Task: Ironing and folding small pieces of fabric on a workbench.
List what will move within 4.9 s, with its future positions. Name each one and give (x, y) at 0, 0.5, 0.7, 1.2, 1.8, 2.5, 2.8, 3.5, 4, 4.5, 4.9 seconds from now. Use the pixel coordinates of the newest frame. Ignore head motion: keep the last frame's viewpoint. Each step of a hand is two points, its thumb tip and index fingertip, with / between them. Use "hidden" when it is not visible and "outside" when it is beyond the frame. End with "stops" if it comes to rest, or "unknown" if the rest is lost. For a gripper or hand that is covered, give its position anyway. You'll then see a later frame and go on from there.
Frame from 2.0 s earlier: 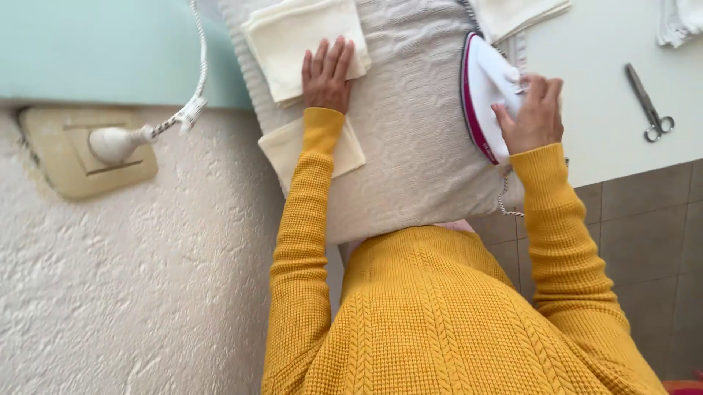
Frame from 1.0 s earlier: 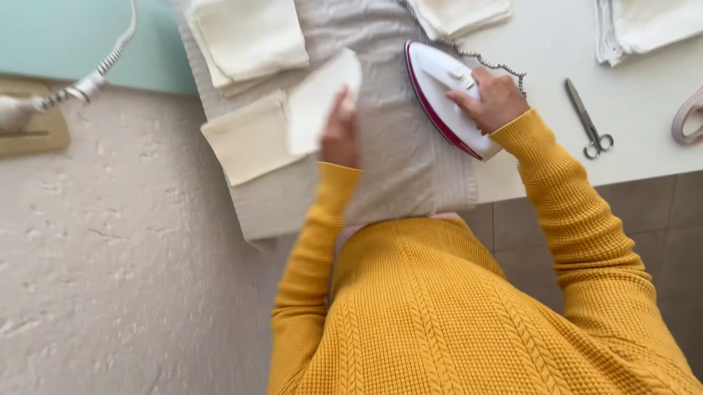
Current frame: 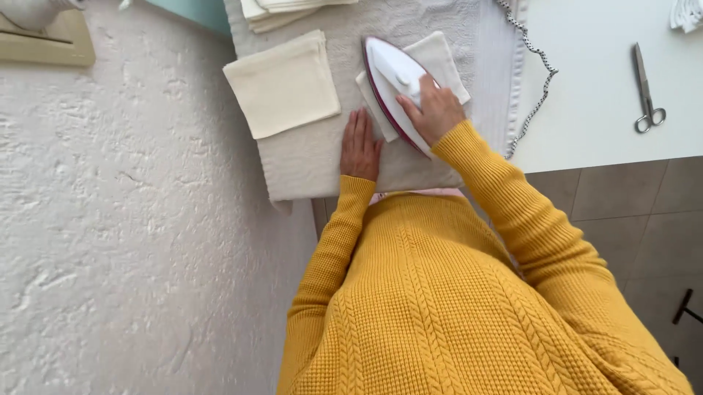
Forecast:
white and magenta iron: (405, 93) (395, 92) (404, 108) (398, 99) (397, 94) (404, 98) (399, 96) (404, 85) (409, 74) (412, 78) (417, 91)
left hand: (379, 141)/(364, 115) (366, 134)/(369, 122) (366, 132)/(366, 129) (369, 134)/(368, 133) (367, 133)/(366, 130) (368, 131)/(367, 129) (376, 132)/(370, 116) (373, 130)/(371, 106) (376, 129)/(372, 105) (375, 116)/(373, 87) (378, 103)/(367, 75)
right hand: (398, 98)/(423, 86) (391, 93)/(417, 87) (400, 111)/(422, 99) (394, 101)/(418, 90) (395, 97)/(422, 81) (400, 99)/(425, 91) (397, 99)/(423, 89) (402, 87)/(427, 82) (405, 75)/(432, 73) (410, 81)/(436, 76) (416, 92)/(441, 86)

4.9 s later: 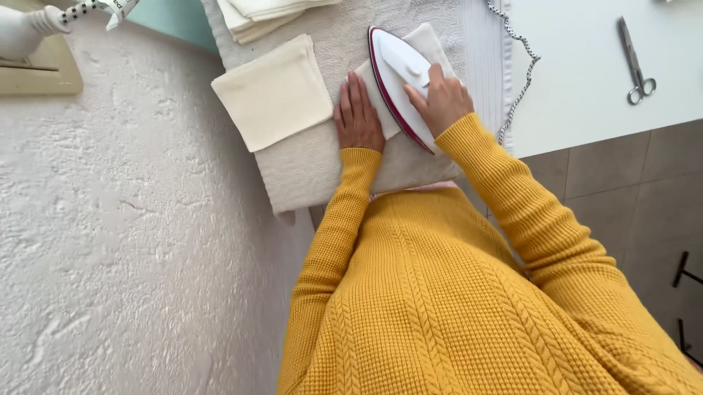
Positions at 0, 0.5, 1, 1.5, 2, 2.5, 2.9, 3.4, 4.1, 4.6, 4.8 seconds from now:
white and magenta iron: (408, 86) (417, 79) (416, 84) (418, 76) (425, 65) (431, 60) (429, 50) (435, 52) (379, 90) (385, 81) (390, 83)
left hand: (368, 102)/(355, 74) (369, 100)/(357, 72) (381, 96)/(360, 64) (384, 95)/(360, 64) (386, 93)/(362, 62) (388, 92)/(363, 59) (386, 97)/(362, 65) (368, 112)/(350, 82) (352, 133)/(342, 111) stops
right hand: (407, 88)/(431, 79) (417, 79)/(443, 64) (415, 86)/(441, 75) (416, 78)/(441, 72) (422, 65)/(449, 56) (427, 59)/(454, 51) (426, 48)/(451, 45) (432, 57)/(462, 41) (377, 98)/(405, 84) (385, 84)/(411, 75) (388, 84)/(413, 75)

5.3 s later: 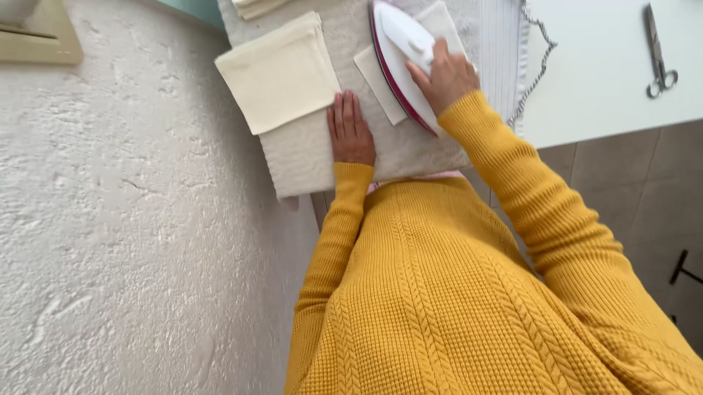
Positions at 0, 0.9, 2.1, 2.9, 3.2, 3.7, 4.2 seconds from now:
white and magenta iron: (410, 65) (417, 57) (440, 42) (442, 43) (477, 31) (499, 26) (499, 26)
small cream fabric piece: (415, 63) (415, 63) (415, 63) (415, 63) (415, 63) (422, 71) (424, 77)
left hand: (362, 119)/(352, 95) (381, 89)/(367, 58) (381, 87)/(367, 57) (384, 86)/(368, 55) (382, 81)/(362, 50) (392, 65)/(376, 58) (411, 68)/(395, 65)
right hand: (410, 64)/(437, 51) (416, 58)/(444, 46) (434, 44)/(463, 36) (441, 42)/(466, 37) (475, 28)/(500, 21) (425, 36)/(400, 15) (421, 59)/(412, 56)

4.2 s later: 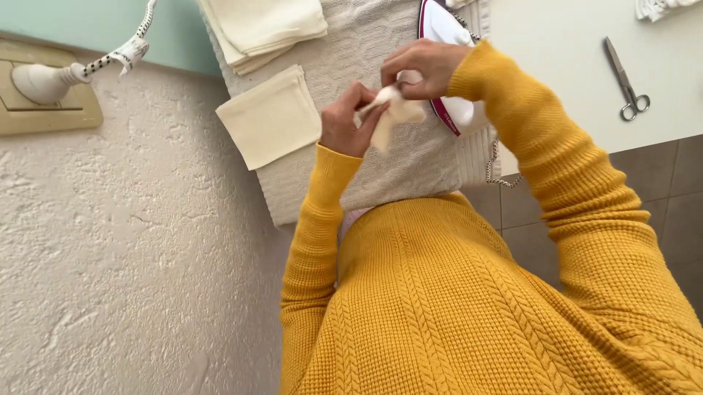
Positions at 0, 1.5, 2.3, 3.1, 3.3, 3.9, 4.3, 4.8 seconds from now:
white and magenta iron: (453, 64) (405, 91) (368, 123) (358, 137) (358, 136) (352, 122) (357, 130) (367, 142)
small cream fabric piece: (392, 110) (380, 112) (364, 116) stops
left hand: (388, 101)/(374, 99) (344, 107)/(333, 109) (331, 134)/(316, 115) (333, 145)/(313, 115) stops
right hand: (400, 93)/(392, 90) (402, 92)/(426, 82) (369, 128)/(389, 112) (354, 129)/(378, 117) (360, 133)/(383, 121) (356, 123)/(380, 112) (360, 133)/(385, 120) (366, 138)/(390, 122)

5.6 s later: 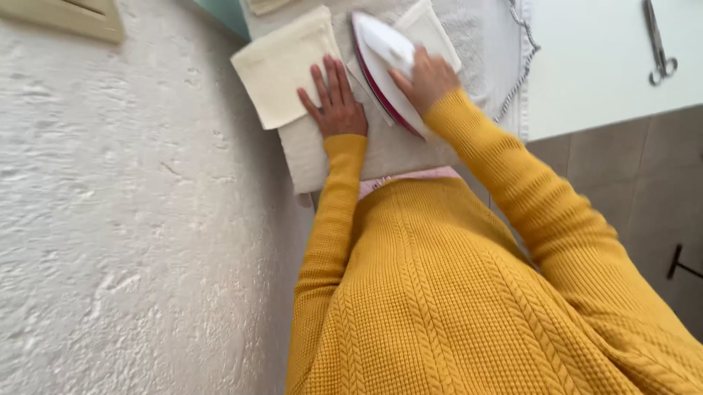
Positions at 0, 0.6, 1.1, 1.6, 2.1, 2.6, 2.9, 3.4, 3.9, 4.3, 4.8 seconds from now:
white and magenta iron: (392, 71) (407, 74) (408, 53) (419, 66) (420, 44) (429, 52) (424, 56) (436, 42) (444, 40) (488, 35) (495, 46)
left hand: (349, 102)/(336, 63) (347, 100)/(339, 62) (368, 87)/(357, 54) (381, 82)/(364, 50) (383, 80)/(366, 48) (381, 78)/(365, 47) (385, 68)/(374, 35) (394, 65)/(378, 36) (394, 64)/(376, 32) (344, 101)/(323, 64) (312, 94)/(320, 65)
right hand: (390, 72)/(417, 61) (406, 75)/(433, 64) (405, 54)/(435, 43) (419, 62)/(442, 54) (418, 43)/(444, 36) (427, 53)/(451, 39) (425, 50)/(450, 43) (432, 36)/(458, 27) (444, 35)/(469, 33) (488, 25)/(521, 12) (417, 45)/(438, 15)

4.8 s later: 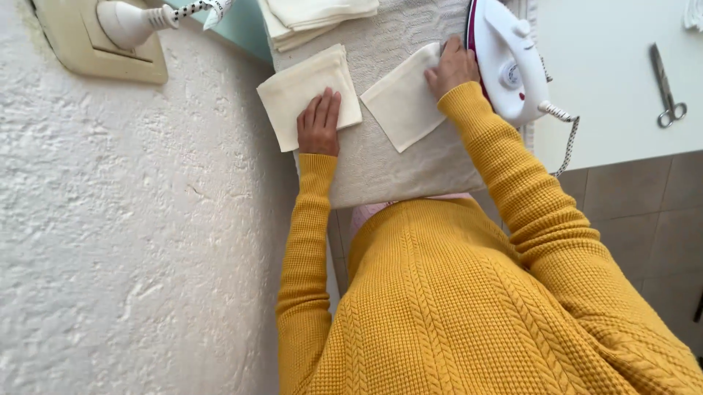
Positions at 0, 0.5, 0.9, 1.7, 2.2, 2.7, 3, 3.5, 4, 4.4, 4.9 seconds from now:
small cream fabric piece: (411, 98) (475, 93) (390, 152) (375, 121) (377, 122) (374, 123) (378, 123) (381, 124) (378, 119) (342, 101) (324, 79)
stack of cream fabric pieces: (309, 98) (372, 121) (372, 112) (372, 112) (376, 115) (371, 117) (374, 116) (378, 120) (376, 116) (339, 99) (323, 79)
left hand: (329, 118)/(337, 93) (416, 139)/(410, 106) (353, 155)/(356, 126) (335, 122)/(329, 116) (338, 117)/(329, 111) (335, 116)/(328, 108) (337, 117)/(325, 107) (364, 117)/(355, 98) (349, 115)/(325, 94) (310, 91)/(298, 86) (339, 59)/(321, 35)
right hand: (429, 73)/(449, 46) (484, 81)/(504, 57) (416, 131)/(418, 118) (421, 93)/(421, 85) (399, 88)/(413, 70) (391, 90)/(399, 72) (400, 88)/(407, 82) (404, 89)/(409, 68) (398, 86)/(407, 55) (368, 71)/(368, 59) outside

